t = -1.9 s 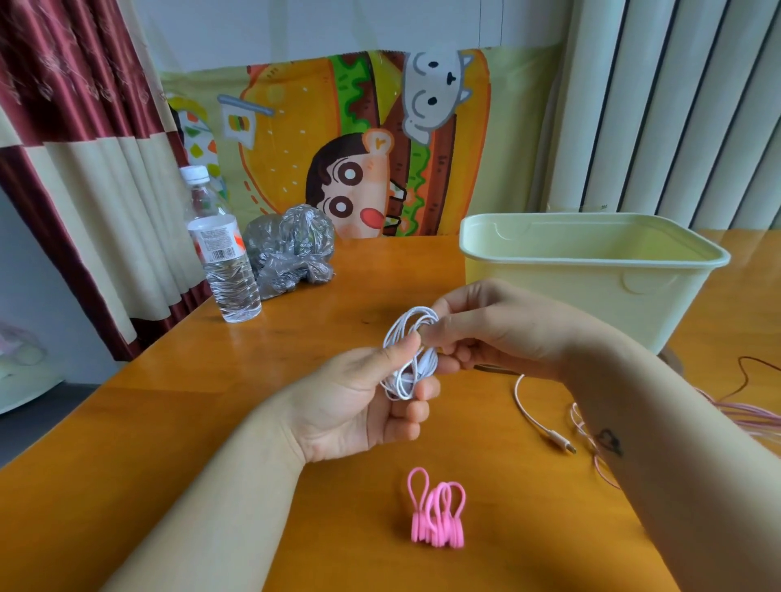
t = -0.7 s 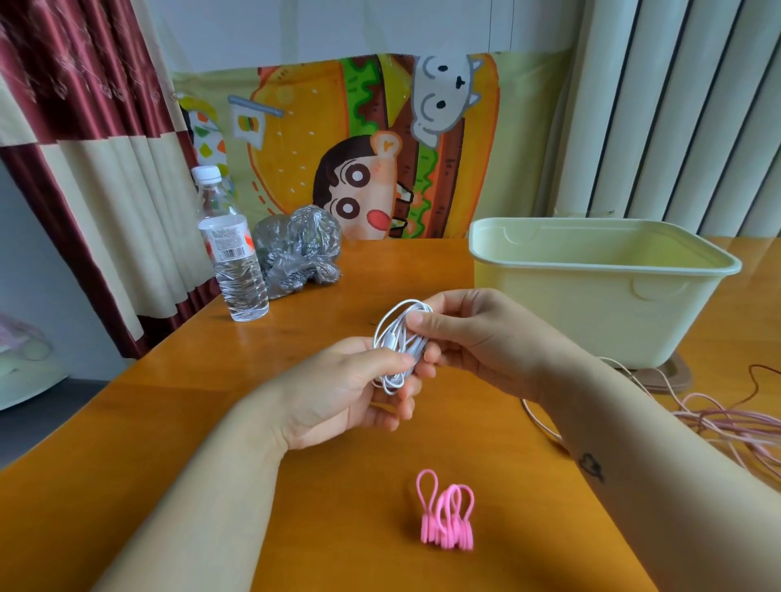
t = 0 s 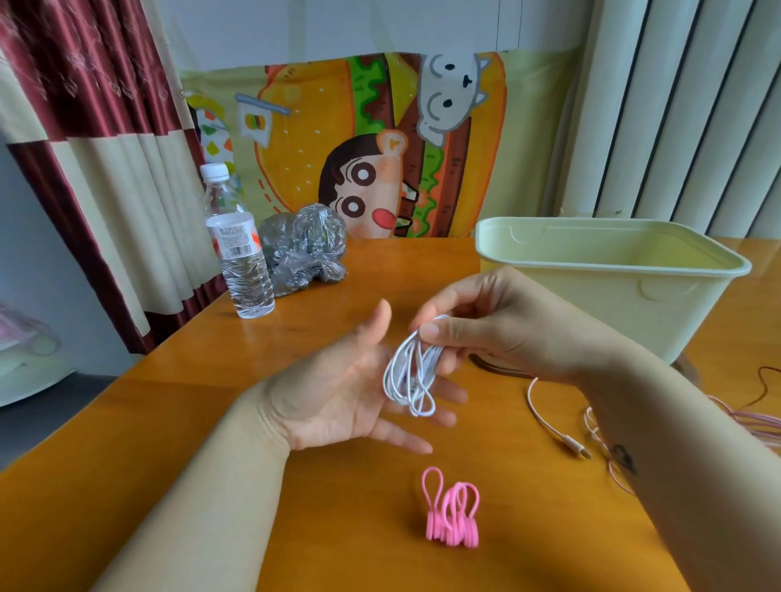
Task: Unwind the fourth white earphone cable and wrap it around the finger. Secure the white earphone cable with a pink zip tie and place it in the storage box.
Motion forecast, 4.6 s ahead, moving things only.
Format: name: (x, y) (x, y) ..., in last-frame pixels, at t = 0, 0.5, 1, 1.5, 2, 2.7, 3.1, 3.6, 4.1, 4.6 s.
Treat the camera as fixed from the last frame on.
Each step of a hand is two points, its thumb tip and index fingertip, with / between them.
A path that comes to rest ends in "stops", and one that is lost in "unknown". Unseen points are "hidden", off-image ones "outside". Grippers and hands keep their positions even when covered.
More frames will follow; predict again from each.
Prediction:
white earphones: (412, 370) (419, 352) (439, 350) (440, 391) (469, 432) (431, 331) (407, 310) (418, 332) (408, 329) (452, 382)
single pink cable tie: (471, 518) (471, 518) (471, 518) (471, 518) (471, 527) (468, 344) (422, 331) (432, 347) (443, 320) (453, 329)
left hand: (404, 316)/(467, 373) (440, 353)/(447, 367) (440, 348)/(422, 362) (447, 409)/(437, 440) (468, 459)/(454, 483) (445, 335)/(460, 363) (411, 312)/(419, 342) (429, 338)/(441, 362) (416, 337)/(436, 355) (453, 388)/(461, 419)
right hand: (424, 333)/(411, 335) (442, 331)/(429, 331) (446, 338)/(441, 339) (455, 565)/(457, 505) (469, 530)/(455, 521) (467, 358)/(464, 350) (411, 344)/(413, 324) (423, 357)/(421, 348) (447, 339)/(460, 327) (443, 319)/(435, 319)

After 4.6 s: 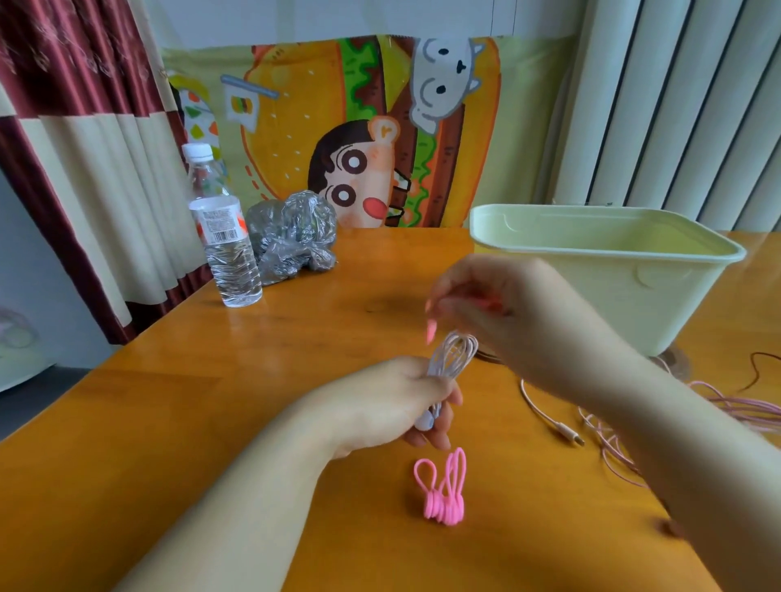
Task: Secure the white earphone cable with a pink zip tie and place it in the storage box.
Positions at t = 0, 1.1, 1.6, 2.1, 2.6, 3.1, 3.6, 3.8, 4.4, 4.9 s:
white earphones: (447, 369) (432, 329) (475, 339) (453, 379) (451, 346) (423, 332) (413, 328) (418, 338) (404, 311) (426, 322)
single pink cable tie: (449, 314) (444, 324) (459, 335) (441, 326) (436, 311) (458, 311) (434, 294) (425, 294) (410, 304) (434, 311)
left hand: (448, 375)/(456, 406) (430, 311)/(457, 331) (478, 328)/(476, 370) (471, 342)/(466, 383) (439, 321)/(449, 363) (449, 314)/(459, 315) (445, 300)/(444, 313) (426, 300)/(435, 303) (405, 287)/(412, 282) (437, 299)/(458, 297)
right hand: (439, 303)/(430, 303) (465, 339)/(461, 339) (488, 362)/(470, 354) (443, 324)/(444, 323) (450, 316)/(450, 313) (455, 303)/(458, 298) (444, 303)/(445, 300) (434, 307)/(434, 304) (435, 313)/(435, 302) (449, 308)/(437, 309)

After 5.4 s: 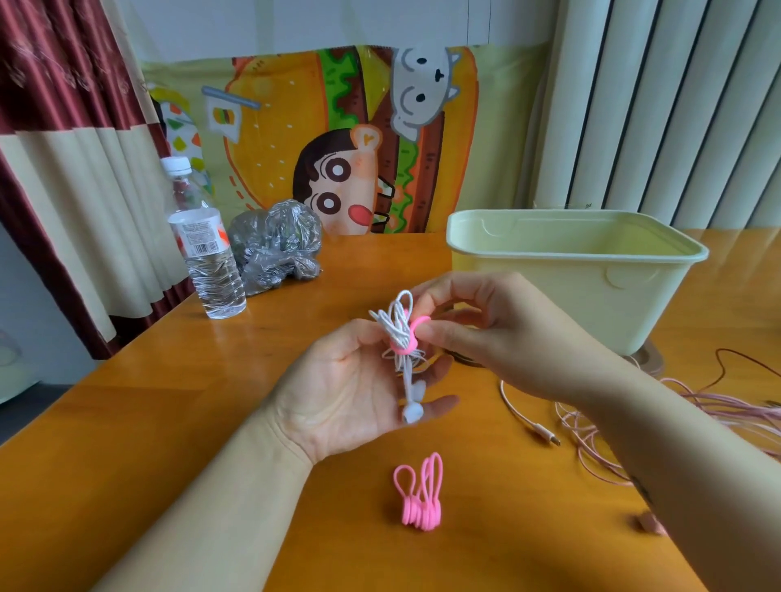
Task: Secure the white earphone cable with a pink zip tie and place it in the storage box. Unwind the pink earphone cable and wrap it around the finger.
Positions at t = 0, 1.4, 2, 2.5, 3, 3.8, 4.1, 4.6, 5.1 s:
white earphones: (404, 345) (388, 323) (390, 326) (402, 331) (400, 355) (392, 358) (389, 351) (416, 314) (502, 196)
single pink cable tie: (411, 337) (407, 311) (419, 306) (421, 311) (420, 340) (421, 334) (429, 327) (449, 304) (538, 188)
left hand: (409, 330)/(447, 309) (401, 288)/(424, 307) (413, 300)/(423, 303) (417, 315)/(438, 309) (424, 340)/(438, 333) (417, 320)/(425, 334) (419, 320)/(425, 327) (380, 291)/(405, 293) (420, 354)/(429, 355)
right hand: (415, 325)/(410, 325) (408, 314)/(407, 315) (413, 311)/(414, 296) (415, 309)/(415, 312) (441, 335)/(412, 336) (419, 340)/(408, 331) (423, 328)/(416, 327) (442, 296)/(437, 310) (528, 182)/(524, 183)

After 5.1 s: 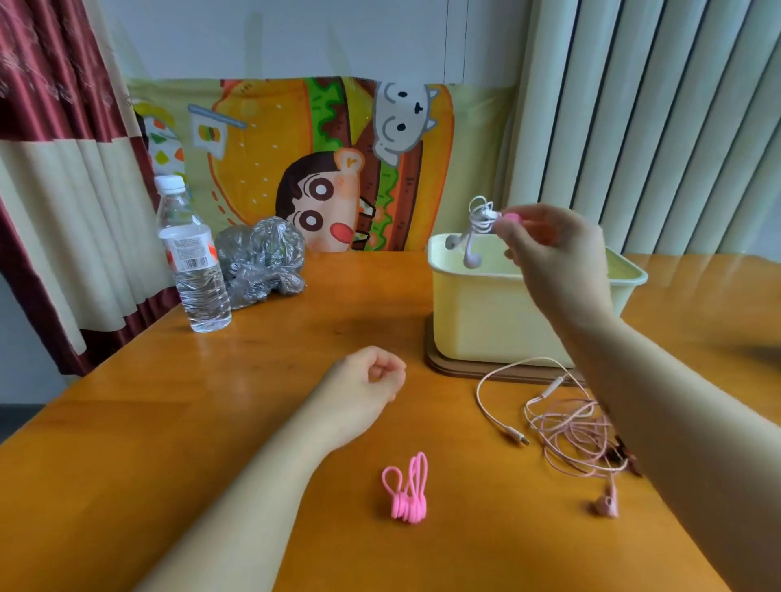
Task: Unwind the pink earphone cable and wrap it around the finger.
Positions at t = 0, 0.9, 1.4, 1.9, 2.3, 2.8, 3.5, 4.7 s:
pale pink earphones: (537, 388) (537, 388) (555, 386) (562, 385) (572, 368) (563, 279) (569, 356) (542, 287)
dark red earphones: (620, 454) (620, 454) (620, 454) (620, 454) (731, 460) (768, 455) outside outside
left hand: (405, 365)/(413, 365) (503, 385)/(520, 388) (537, 388)/(539, 367) (552, 370)/(547, 372) (553, 370)/(543, 368) (464, 172)/(479, 195) (512, 279)/(535, 339) (477, 36)/(573, 36)
right hand: (499, 215)/(496, 215) (640, 430)/(614, 425) (700, 411)/(663, 408) (590, 364)/(591, 332) (614, 338)/(610, 359) (691, 273)/(677, 296) (700, 230)/(645, 303) (575, 445)/(556, 383)

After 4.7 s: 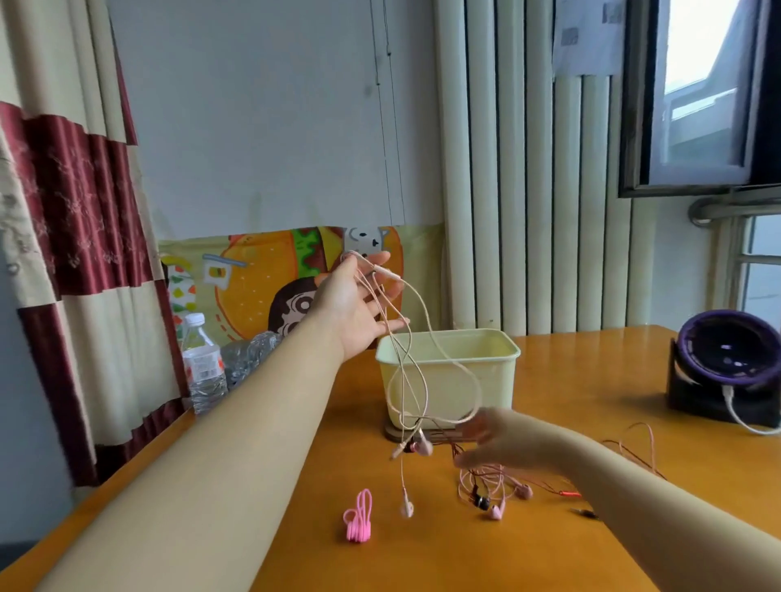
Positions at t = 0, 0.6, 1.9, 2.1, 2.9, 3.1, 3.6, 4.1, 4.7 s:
bunch of pink cable ties: (358, 520) (358, 520) (358, 520) (358, 520) (358, 520) (358, 520) (358, 520) (373, 496) (359, 476)
pale pink earphones: (412, 366) (377, 381) (432, 424) (438, 419) (364, 420) (371, 417) (402, 359) (388, 371) (392, 396)
dark red earphones: (525, 470) (541, 466) (503, 443) (501, 441) (554, 479) (541, 482) stops
left hand: (358, 256)/(394, 258) (326, 286)/(357, 278) (433, 374)/(439, 400) (439, 390)/(448, 400) (365, 329)/(381, 342) (381, 319)/(404, 333) (355, 292)/(361, 294) (309, 344)/(319, 373) (385, 321)/(405, 333)
right hand: (451, 463)/(449, 429) (400, 482)/(403, 448) (463, 361)/(448, 373) (465, 362)/(450, 373) (486, 443)/(496, 454) (445, 389)/(446, 377) (452, 268)/(438, 277) (456, 249)/(439, 259) (397, 284)/(382, 300)

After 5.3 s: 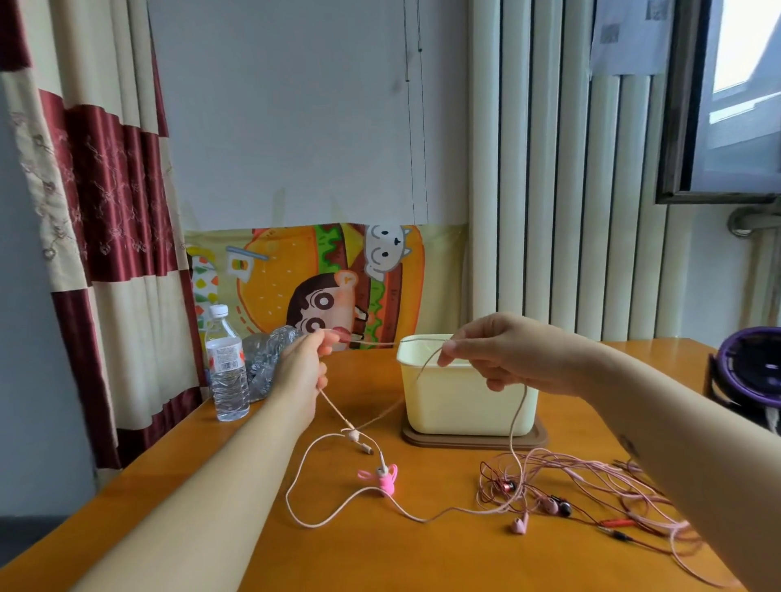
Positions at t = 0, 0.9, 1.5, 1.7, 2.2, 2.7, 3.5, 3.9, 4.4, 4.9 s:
pale pink earphones: (409, 409) (412, 504) (390, 522) (383, 521) (374, 523) (374, 510) (393, 427) (386, 406) (400, 407) (394, 449)
left hand: (320, 333)/(337, 340) (394, 473)/(398, 447) (379, 473)/(392, 482) (374, 462)/(387, 469) (365, 473)/(380, 489) (356, 475)/(375, 476) (377, 343)/(405, 364) (342, 319)/(351, 343) (327, 352)/(341, 353) (357, 357)/(373, 391)
right hand: (441, 348)/(436, 369) (423, 466)/(428, 471) (394, 505)/(393, 504) (385, 497)/(392, 509) (378, 502)/(379, 512) (395, 486)/(391, 493) (369, 340)/(379, 358) (437, 300)/(437, 322) (469, 394)/(473, 409) (389, 478)/(392, 438)

